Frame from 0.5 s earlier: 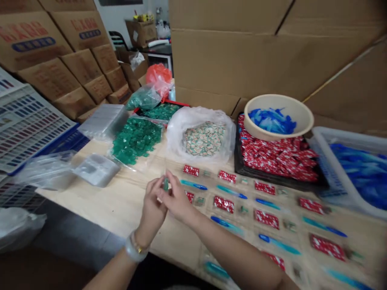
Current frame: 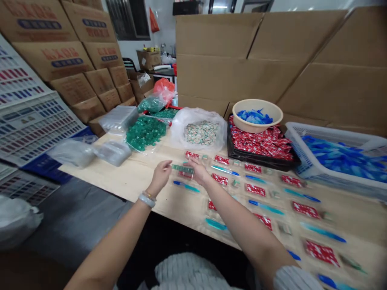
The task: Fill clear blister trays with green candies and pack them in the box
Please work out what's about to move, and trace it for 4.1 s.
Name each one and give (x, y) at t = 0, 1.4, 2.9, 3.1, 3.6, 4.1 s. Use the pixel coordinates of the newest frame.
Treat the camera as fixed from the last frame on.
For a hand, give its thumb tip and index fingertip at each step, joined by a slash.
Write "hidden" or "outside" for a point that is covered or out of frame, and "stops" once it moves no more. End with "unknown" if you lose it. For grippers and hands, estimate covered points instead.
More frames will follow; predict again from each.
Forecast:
clear blister tray filled with green candies: (183, 169) (182, 159) (197, 163) stops
small stack of clear blister trays: (112, 152) (112, 152) (106, 152) (109, 154) (112, 158) (111, 166)
left hand: (173, 169)/(174, 162) (170, 153)/(171, 154) (97, 152)/(96, 151) (100, 156)/(106, 157) (95, 158)/(99, 161) (111, 158)/(107, 157)
right hand: (188, 160)/(186, 157) (190, 152)/(190, 151) (109, 158)/(114, 146) (109, 165)/(114, 148) (105, 162)/(111, 146) (111, 164)/(118, 160)

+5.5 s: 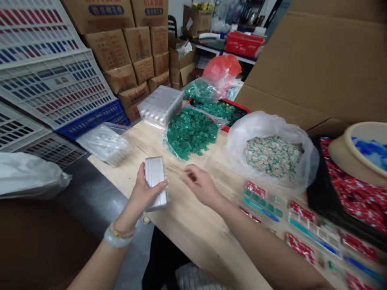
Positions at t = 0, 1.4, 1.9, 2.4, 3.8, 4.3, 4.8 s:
small stack of clear blister trays: (155, 181) hidden hidden (162, 191) (162, 191) (156, 185) (155, 183)
empty clear blister tray: hidden hidden hidden (209, 218) (261, 246) (232, 217) (211, 239)

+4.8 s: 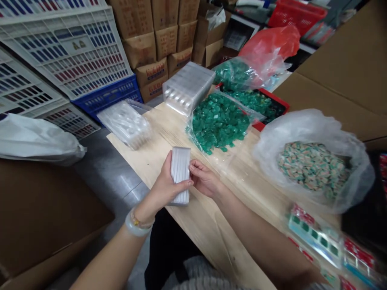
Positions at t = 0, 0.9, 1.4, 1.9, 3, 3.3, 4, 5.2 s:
small stack of clear blister trays: (180, 174) (179, 173) (180, 174) (175, 170) stops
empty clear blister tray: hidden hidden hidden (261, 190) (239, 221) (237, 226) (236, 209) (275, 196)
left hand: (192, 181)/(171, 151) (194, 180)/(173, 150) (195, 179)/(175, 150) (190, 180)/(166, 144) (250, 265)/(245, 270) (241, 218)/(230, 216) (246, 227)/(243, 231) (241, 172)/(233, 173)
right hand: (192, 166)/(193, 170) (194, 167)/(193, 167) (189, 166)/(192, 167) (277, 200)/(280, 203) (245, 222)/(235, 199) (237, 228)/(230, 197) (228, 237)/(235, 199) (291, 198)/(286, 208)

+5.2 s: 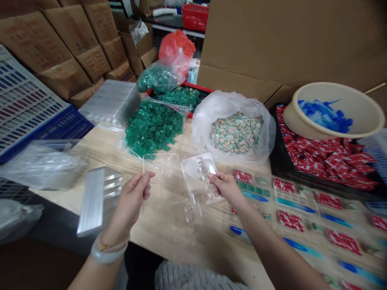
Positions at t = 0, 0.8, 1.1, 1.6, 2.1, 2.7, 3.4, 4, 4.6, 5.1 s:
small stack of clear blister trays: (100, 200) (100, 200) (100, 200) (100, 200) (100, 200) (100, 200) (100, 200) (100, 200) (100, 197) (87, 199)
empty clear blister tray: (201, 177) (267, 174) (250, 172) (200, 207) (198, 196) (196, 195) (196, 213) (210, 170) hidden hidden
empty clear blister tray: (162, 171) (190, 176) (200, 174) hidden hidden hidden hidden hidden hidden hidden
left hand: (150, 175)/(153, 176) (181, 166)/(175, 173) (203, 184)/(199, 184) (198, 198)/(196, 197) (202, 203)/(191, 194) (199, 202)/(196, 200) (206, 228)/(208, 229) (193, 189)/(193, 188) (105, 203)/(85, 183) (69, 213)/(75, 191)
right hand: (208, 174)/(212, 183) (274, 186)/(290, 170) (262, 184)/(272, 170) (206, 217)/(201, 190) (203, 211)/(196, 183) (192, 214)/(192, 184) (197, 223)/(193, 210) (217, 161)/(218, 155) (91, 194)/(104, 190) (77, 194)/(86, 174)

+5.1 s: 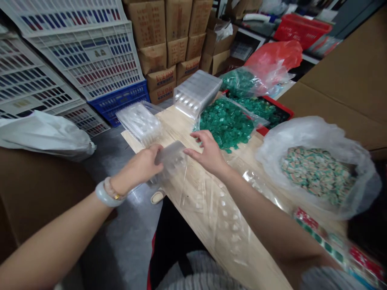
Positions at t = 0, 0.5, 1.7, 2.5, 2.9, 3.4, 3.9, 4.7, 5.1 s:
small stack of clear blister trays: (171, 160) (157, 166) (165, 165) (169, 162) (170, 162) (167, 144) stops
empty clear blister tray: hidden hidden hidden hidden hidden (159, 203) (271, 228) (264, 225) (269, 203)
right hand: (181, 153)/(185, 140) (154, 171)/(158, 161) (154, 165)/(161, 139) (151, 169)/(154, 160) (152, 170)/(155, 159) (178, 173)/(185, 146) (277, 229)/(257, 200) (273, 221)/(250, 196) (279, 212)/(272, 207)

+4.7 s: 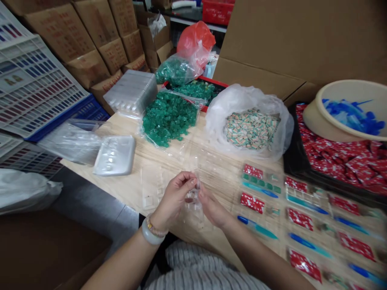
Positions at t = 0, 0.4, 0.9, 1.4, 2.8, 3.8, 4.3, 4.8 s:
empty clear blister tray: (195, 197) (201, 176) (170, 215) (255, 200) hidden hidden hidden hidden
left hand: (197, 180)/(196, 181) (162, 186)/(163, 179) (140, 223)/(144, 204) (206, 234)/(211, 212) (166, 228)/(171, 210) (162, 217)/(166, 206) (167, 150)/(170, 144) (168, 135)/(170, 134)
right hand: (198, 192)/(188, 176) (206, 180)/(208, 178) (181, 219)/(184, 221) (249, 187)/(244, 174) (195, 180)/(194, 178) (184, 157)/(185, 153) (212, 136)/(214, 133) (179, 141)/(179, 139)

